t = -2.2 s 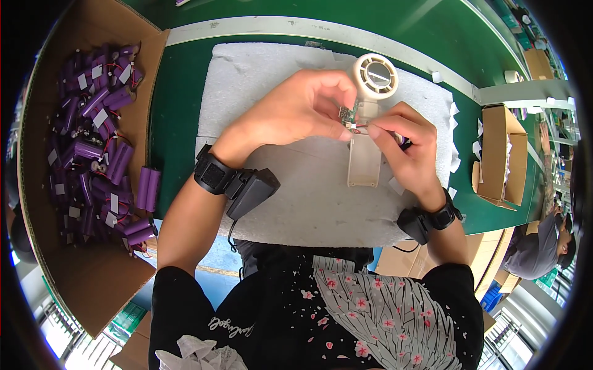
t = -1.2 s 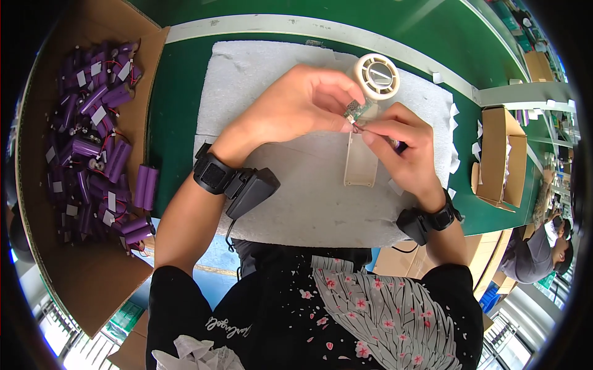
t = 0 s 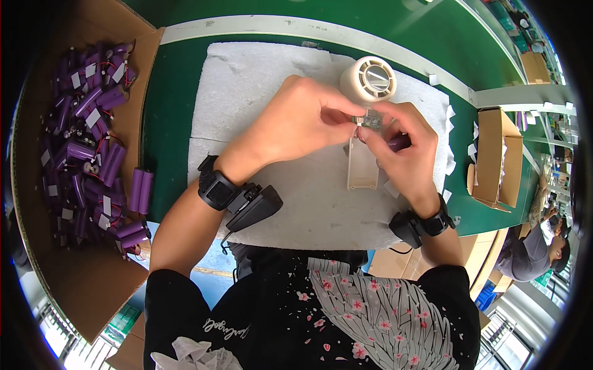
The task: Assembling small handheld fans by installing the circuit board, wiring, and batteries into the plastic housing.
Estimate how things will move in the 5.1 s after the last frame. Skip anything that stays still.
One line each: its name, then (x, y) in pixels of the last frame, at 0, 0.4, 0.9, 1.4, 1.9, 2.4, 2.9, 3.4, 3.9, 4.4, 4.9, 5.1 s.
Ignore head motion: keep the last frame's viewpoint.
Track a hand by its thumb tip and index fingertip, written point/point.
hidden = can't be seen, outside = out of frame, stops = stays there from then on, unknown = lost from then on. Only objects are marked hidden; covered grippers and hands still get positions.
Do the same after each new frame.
white handheld fan housing: (367, 111) (367, 111) (369, 109) (365, 110) (364, 111) (363, 110) (363, 108) (365, 110) (347, 92) stops
small green circuit board: (370, 119) (370, 121) (371, 116) (374, 118) (366, 125) (367, 121) (366, 117) (357, 108) (347, 99) stops
purple battery pack with wires: (398, 142) (400, 141) (402, 139) (405, 141) (401, 142) (401, 140) (402, 138) (397, 140) (390, 137) (375, 137) stops
left hand: (350, 129)/(363, 112) (353, 129)/(361, 116) (350, 135)/(361, 113) (351, 135)/(362, 110) (347, 138)/(362, 112) (346, 135)/(355, 110) (350, 130)/(359, 110) (352, 125)/(373, 117) (337, 112)/(358, 96) stops
right hand: (362, 132)/(372, 108) (363, 132)/(371, 106) (366, 127)/(372, 107) (377, 124)/(379, 114) (372, 133)/(372, 123) (372, 128)/(374, 116) (370, 127)/(374, 116) (366, 139)/(378, 126) (389, 150)/(385, 128) (390, 147)/(390, 139) (390, 149)/(391, 144) (391, 145)/(393, 138)

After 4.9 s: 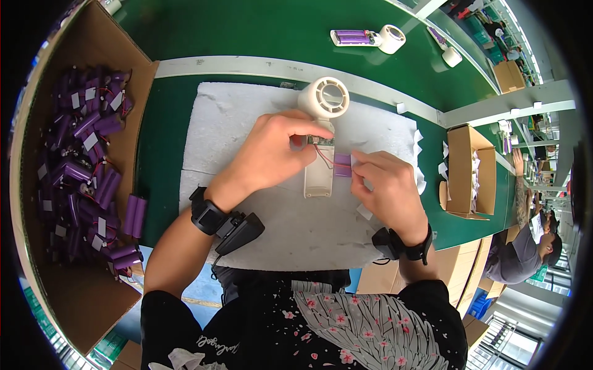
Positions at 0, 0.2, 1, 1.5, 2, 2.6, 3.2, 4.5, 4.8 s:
purple battery pack with wires: (347, 165) (348, 163) (345, 166) (346, 165) (354, 162) (351, 167) (352, 183) (332, 184) (329, 178)
white adhesive backing paper: (356, 158) (356, 157) (353, 162) (351, 160) (453, 110) hidden hidden hidden hidden
right hand: (361, 175)/(361, 171) (362, 172)/(363, 166) (357, 175)/(361, 175) (358, 174)/(364, 171) (449, 128)/(445, 122) (349, 178)/(342, 148) (361, 211)/(336, 156) (340, 216)/(338, 144) (336, 209)/(332, 149)

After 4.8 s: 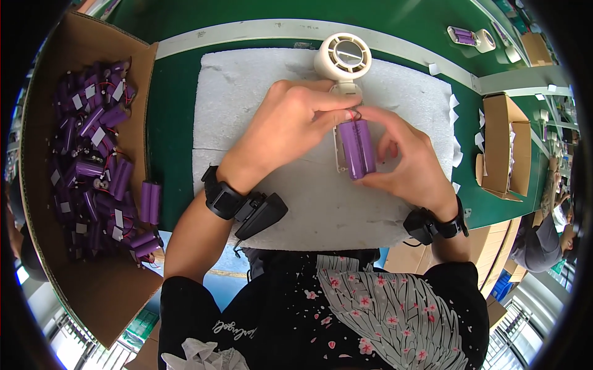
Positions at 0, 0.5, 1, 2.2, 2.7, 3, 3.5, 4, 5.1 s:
purple battery pack with wires: (357, 148) (352, 147) (354, 145) (351, 142) (349, 140) (349, 141) (348, 138) (347, 141) (346, 143)
left hand: (341, 115)/(356, 97) (338, 115)/(355, 100) (337, 114)/(354, 99) (334, 111)/(358, 97) (344, 120)/(355, 99) (347, 135)/(356, 101) stops
right hand: (365, 182)/(358, 115) (356, 177)/(357, 116) (359, 171)/(360, 126) (357, 169)/(358, 140) (357, 164)/(370, 145) (355, 166)/(367, 138) (351, 165)/(361, 115) (356, 171)/(354, 113) (358, 170)/(356, 123)

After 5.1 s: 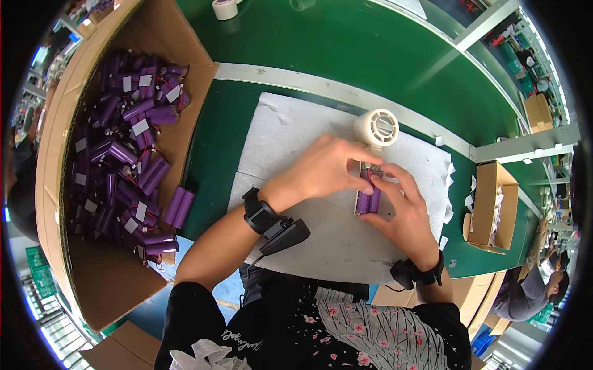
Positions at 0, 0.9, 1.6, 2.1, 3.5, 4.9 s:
white handheld fan housing: (372, 155) (504, 129) stops
purple battery pack with wires: (369, 193) (505, 140) stops
purple battery pack with wires: (178, 207) (178, 207) (195, 206) (216, 154) (364, 147) (364, 154)
left hand: (367, 190)/(382, 162) (377, 160)/(382, 139) (399, 136)/(400, 122) (379, 156)/(381, 145) (358, 132)/(362, 146) (375, 157)/(365, 147)
right hand: (367, 217)/(374, 179) (338, 160)/(317, 112) (213, 198)/(195, 187) (243, 152)/(233, 136) (354, 167)/(353, 175) (357, 173)/(352, 179)

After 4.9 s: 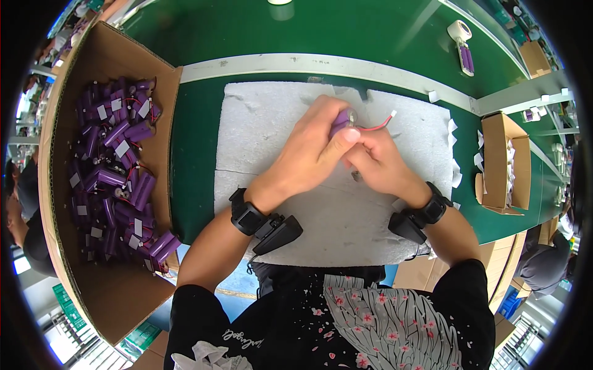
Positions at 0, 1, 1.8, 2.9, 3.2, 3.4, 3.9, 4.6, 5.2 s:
purple battery pack with wires: (342, 125) (342, 121) (338, 121) (341, 122) (340, 121) (340, 121) (340, 120) (334, 116) (312, 95)
left hand: (354, 127)/(345, 117) (355, 124)/(347, 114) (349, 126)/(348, 113) (352, 126)/(349, 112) (353, 126)/(349, 111) (353, 126)/(350, 111) (352, 123)/(349, 110) (345, 114)/(346, 104) (290, 70)/(322, 80)

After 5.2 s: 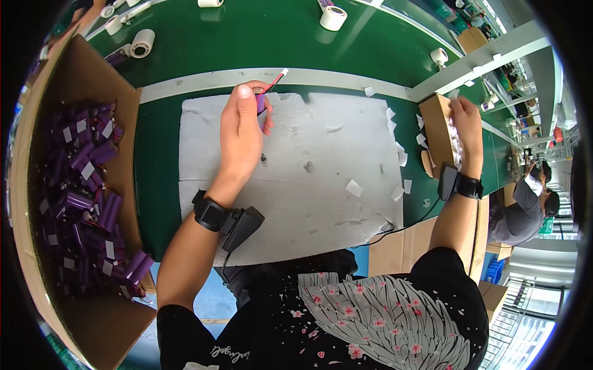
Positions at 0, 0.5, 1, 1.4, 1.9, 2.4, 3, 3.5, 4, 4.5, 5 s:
white paper scrap: hidden hidden hidden hidden hidden hidden hidden (428, 161) (426, 161) (420, 154) (415, 160)
left hand: (240, 83)/(266, 90) (250, 88)/(273, 99) stops
right hand: (453, 99)/(451, 109) (362, 100)/(354, 89) (406, 116)/(403, 110) (411, 145)/(405, 133) (414, 135)/(407, 120) (418, 123)/(416, 112) (427, 133)/(427, 122) (435, 140)/(435, 133) (434, 141)/(432, 139) (431, 141)/(428, 138) (419, 131)/(416, 119)

